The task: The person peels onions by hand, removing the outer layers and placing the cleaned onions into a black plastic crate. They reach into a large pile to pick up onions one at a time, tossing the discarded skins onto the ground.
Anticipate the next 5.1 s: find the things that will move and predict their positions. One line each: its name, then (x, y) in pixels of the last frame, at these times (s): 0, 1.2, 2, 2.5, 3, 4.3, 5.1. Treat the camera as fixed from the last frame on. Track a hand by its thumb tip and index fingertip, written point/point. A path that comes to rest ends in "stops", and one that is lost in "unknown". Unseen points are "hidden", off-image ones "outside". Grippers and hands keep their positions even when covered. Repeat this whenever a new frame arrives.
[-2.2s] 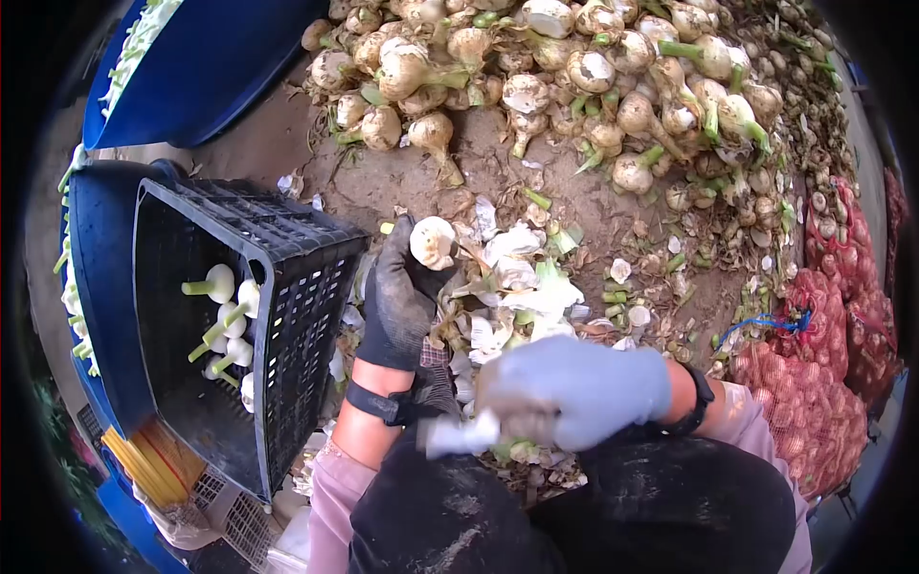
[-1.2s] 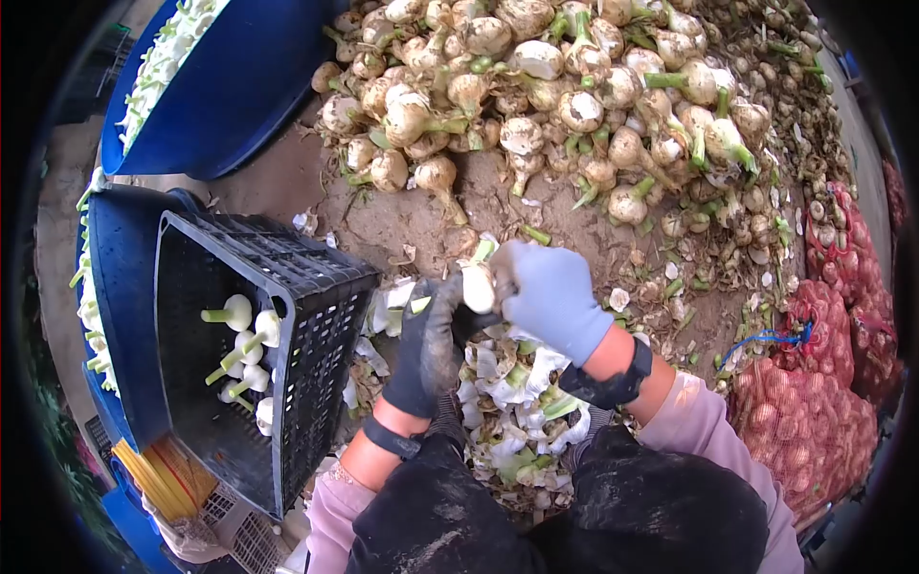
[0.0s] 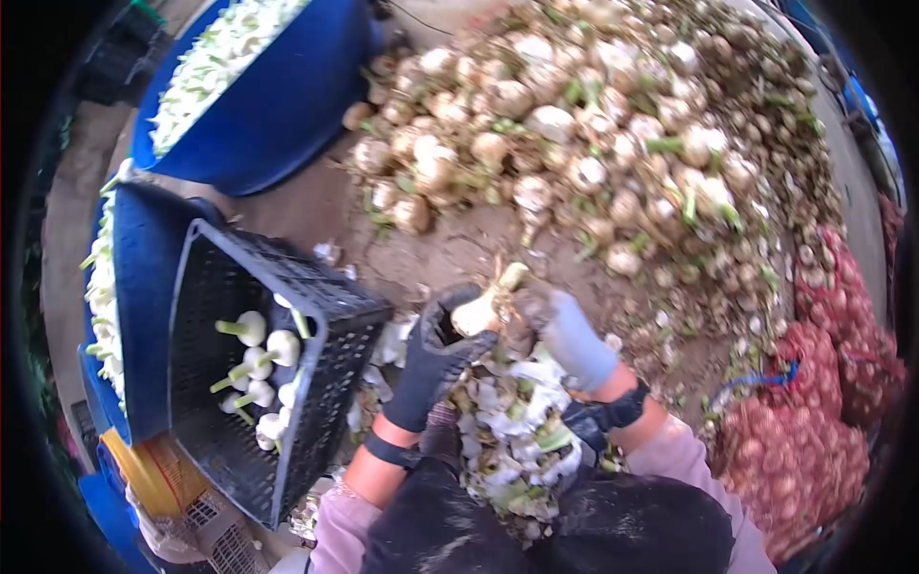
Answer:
onion with brown stem: (475, 314) (484, 344) (429, 321) (463, 325) (292, 318) hidden hidden
onion with thick green stem: (623, 258) (623, 258) (623, 258) (623, 258) (623, 257) (537, 342) (506, 328)
left hand: (494, 342)/(476, 294) (463, 328)/(453, 297) (387, 300)/(426, 290) (430, 297)/(459, 297) (438, 339)/(403, 287) (550, 361)/(539, 306) (472, 299)/(503, 300)
right hand: (513, 309)/(503, 303) (512, 365)/(504, 356) (575, 393)/(577, 377) (562, 334)/(552, 321) (630, 278)/(629, 252) (564, 340)/(557, 329) (570, 398)/(575, 390)

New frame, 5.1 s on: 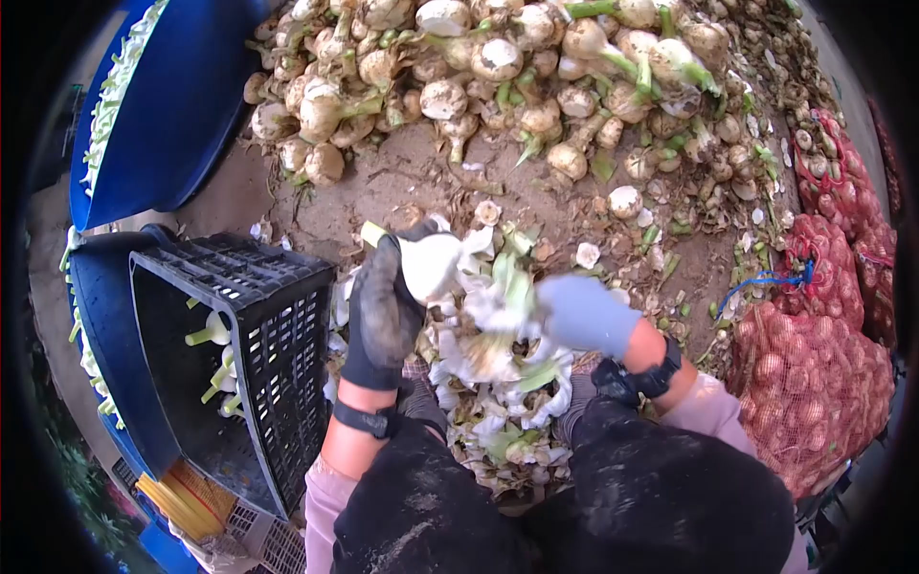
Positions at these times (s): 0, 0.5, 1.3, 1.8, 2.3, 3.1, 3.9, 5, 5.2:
onion with thick green stem: (428, 265) (207, 310) hidden hidden hidden hidden hidden hidden hidden
small onion: (639, 164) (639, 164) (475, 271) (459, 267) (463, 286) hidden hidden hidden hidden
onion with long stem: (567, 159) (567, 159) (567, 159) (567, 159) (567, 159) (556, 173) (498, 281) (464, 279) (443, 290)
left hand: (376, 243)/(418, 233) (195, 328)/(179, 296) (502, 303)/(469, 237) (452, 273)/(465, 233) (453, 266)/(466, 252) (379, 289)/(360, 221) (523, 319)/(506, 244) (490, 286)/(483, 262) (409, 243)/(461, 238)
right hand: (539, 332)/(545, 320) (604, 244)/(609, 208) (488, 260)/(485, 264) (501, 278)/(485, 248) (506, 294)/(496, 273) (560, 189)/(550, 155) (525, 272)/(523, 291) (531, 285)/(516, 264) (539, 323)/(534, 308)

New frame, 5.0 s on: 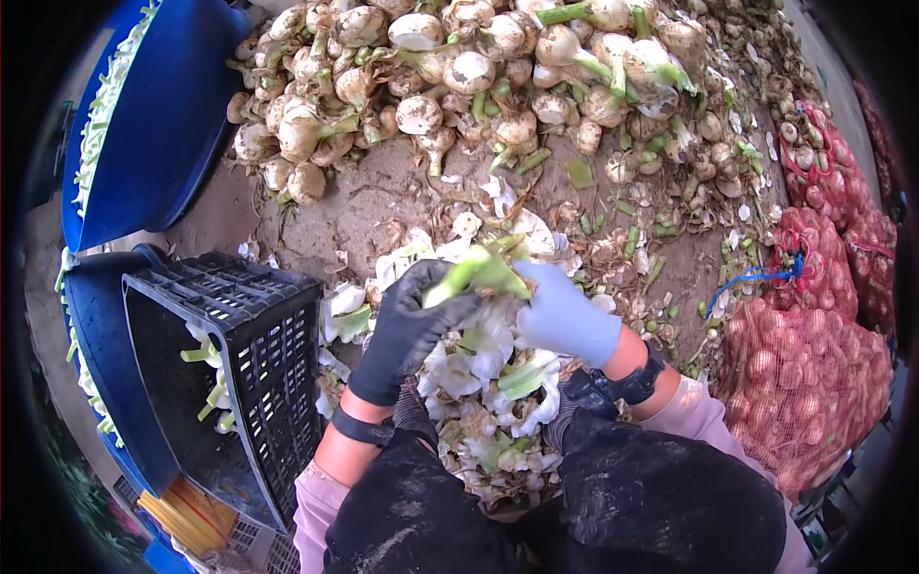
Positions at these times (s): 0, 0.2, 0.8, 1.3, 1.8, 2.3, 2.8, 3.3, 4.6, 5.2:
onion with long stem: (444, 294) (420, 307) (164, 364) hidden hidden hidden hidden hidden hidden hidden
white onion with green stem: (514, 131) (514, 131) (514, 131) (519, 116) (447, 286) (440, 278) (439, 282) (99, 182) hidden hidden
small onion with thin stem: hidden hidden hidden hidden (523, 134) (523, 134) (523, 134) (523, 134) (456, 285) (448, 288)
left hand: (468, 301)/(461, 277) (385, 263)/(438, 254) (138, 408)/(115, 378) (423, 276)/(410, 235) (464, 306)/(440, 250) (446, 285)/(425, 236) (408, 265)/(421, 257) (119, 235)/(161, 169) (475, 309)/(461, 262) (467, 299)/(459, 262)
right hand: (511, 297)/(495, 276) (521, 334)/(516, 319) (492, 334)/(484, 316) (501, 121)/(519, 118) (473, 269)/(475, 283) (470, 284)/(463, 269) (494, 283)/(486, 268) (518, 290)/(506, 272) (486, 289)/(485, 269) (486, 296)/(488, 277)

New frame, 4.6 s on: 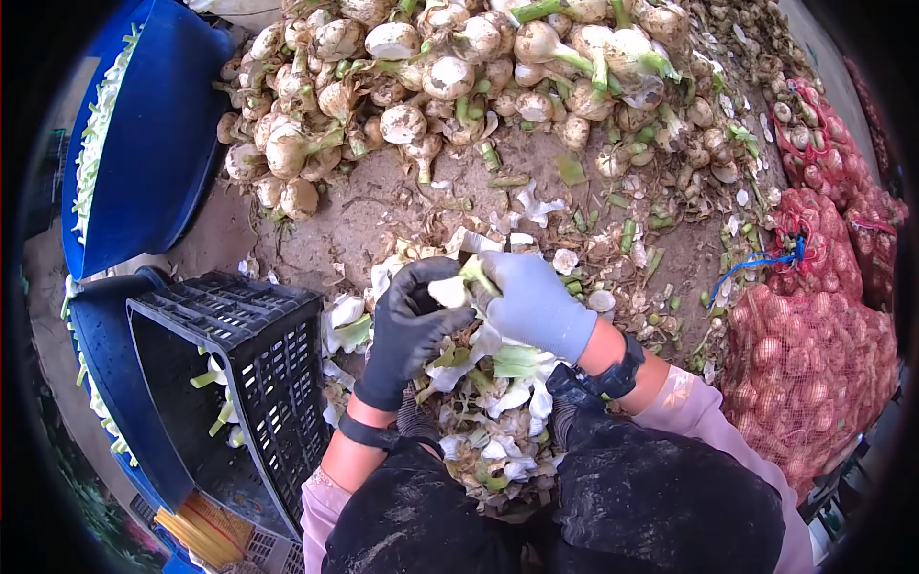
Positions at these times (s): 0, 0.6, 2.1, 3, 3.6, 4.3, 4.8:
small white onion: (534, 106) (534, 106) (534, 106) (453, 283) (442, 271) (244, 234) hidden
left hand: (467, 316)/(451, 270) (460, 306)/(450, 269) (99, 242)/(124, 175) (457, 298)/(455, 254) (440, 282)/(430, 240) (195, 270)/(233, 216) (422, 237)/(368, 173)
right hand: (480, 294)/(478, 274) (481, 301)/(482, 282) (537, 160)/(526, 123) (480, 275)/(488, 292) (473, 296)/(463, 286) (524, 339)/(503, 320) (451, 76)/(446, 61)

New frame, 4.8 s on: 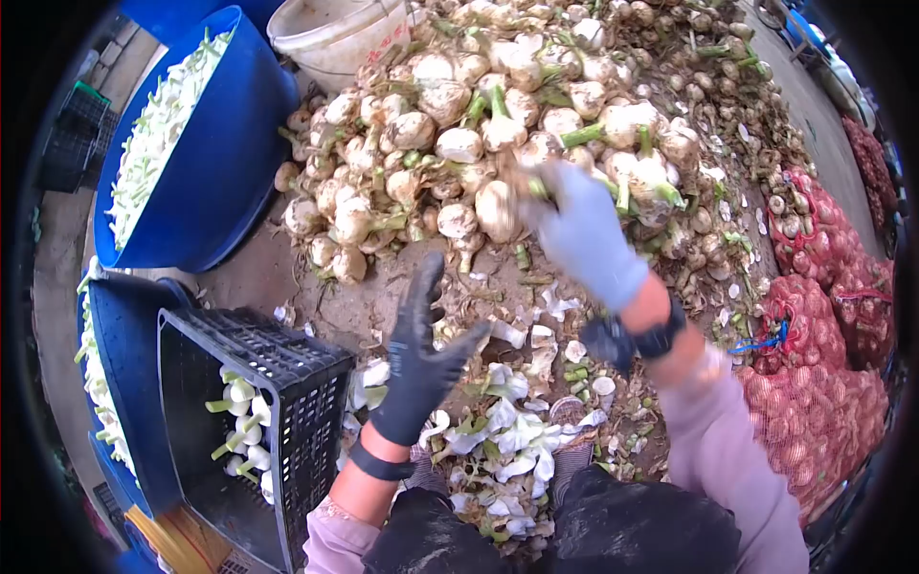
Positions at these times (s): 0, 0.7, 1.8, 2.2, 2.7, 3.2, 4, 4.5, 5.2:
white onion with green stem: (497, 210) (474, 369) (469, 362) (482, 386) (448, 365) (462, 377) (489, 381) (260, 263) hidden
small tan onion: (528, 187) (494, 325) (494, 325) (494, 325) (494, 325) (494, 325) (494, 325) (494, 325) (480, 368)
left hand: (479, 325)/(442, 267) (478, 384)/(477, 349) (479, 378)/(453, 329) (501, 406)/(488, 351) (427, 356)/(441, 333) (475, 388)/(470, 366) (484, 384)/(488, 366) (257, 308)/(292, 268) (494, 388)/(480, 338)
right hand: (518, 201)/(516, 187) (501, 372)/(506, 371) (497, 383)/(497, 381) (530, 362)/(527, 342) (564, 331)/(547, 318) (503, 376)/(489, 357) (526, 356)/(523, 349) (524, 398)/(528, 385) (491, 350)/(494, 358)

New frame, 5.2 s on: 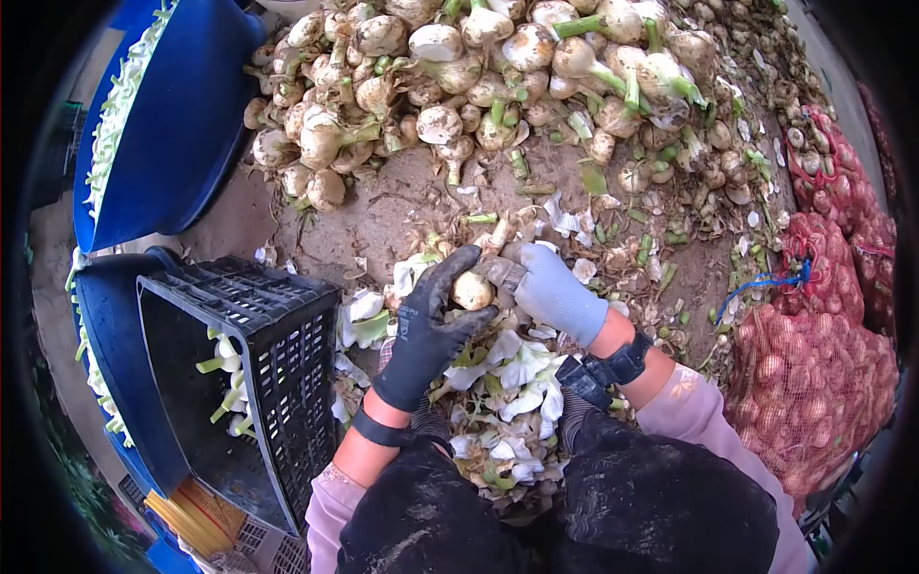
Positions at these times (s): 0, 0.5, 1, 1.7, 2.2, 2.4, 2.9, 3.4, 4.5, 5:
small tan onion: (471, 290) (477, 292) (459, 270) (406, 272) hidden hidden hidden hidden hidden hidden
dirt-speckled onion with long stem: (439, 125) (439, 125) (439, 125) (439, 125) (437, 124) (445, 157) (454, 285) (464, 292) (448, 294) (468, 301)
left hand: (490, 314)/(470, 254) (497, 321)/(485, 256) (474, 285)/(460, 244) (357, 247)/(393, 232) (121, 194)/(161, 125) (401, 225)/(391, 189) (466, 310)/(454, 253) (456, 302)/(458, 257) (440, 288)/(428, 246) (478, 327)/(461, 255)
right hand: (484, 267)/(488, 278) (506, 275)/(515, 291) (490, 281)/(478, 267) (526, 334)/(520, 325) (455, 164)/(444, 123) (455, 166)/(434, 135) (478, 261)/(480, 284) (484, 269)/(489, 296) (495, 329)/(487, 322) (514, 243)/(502, 219)

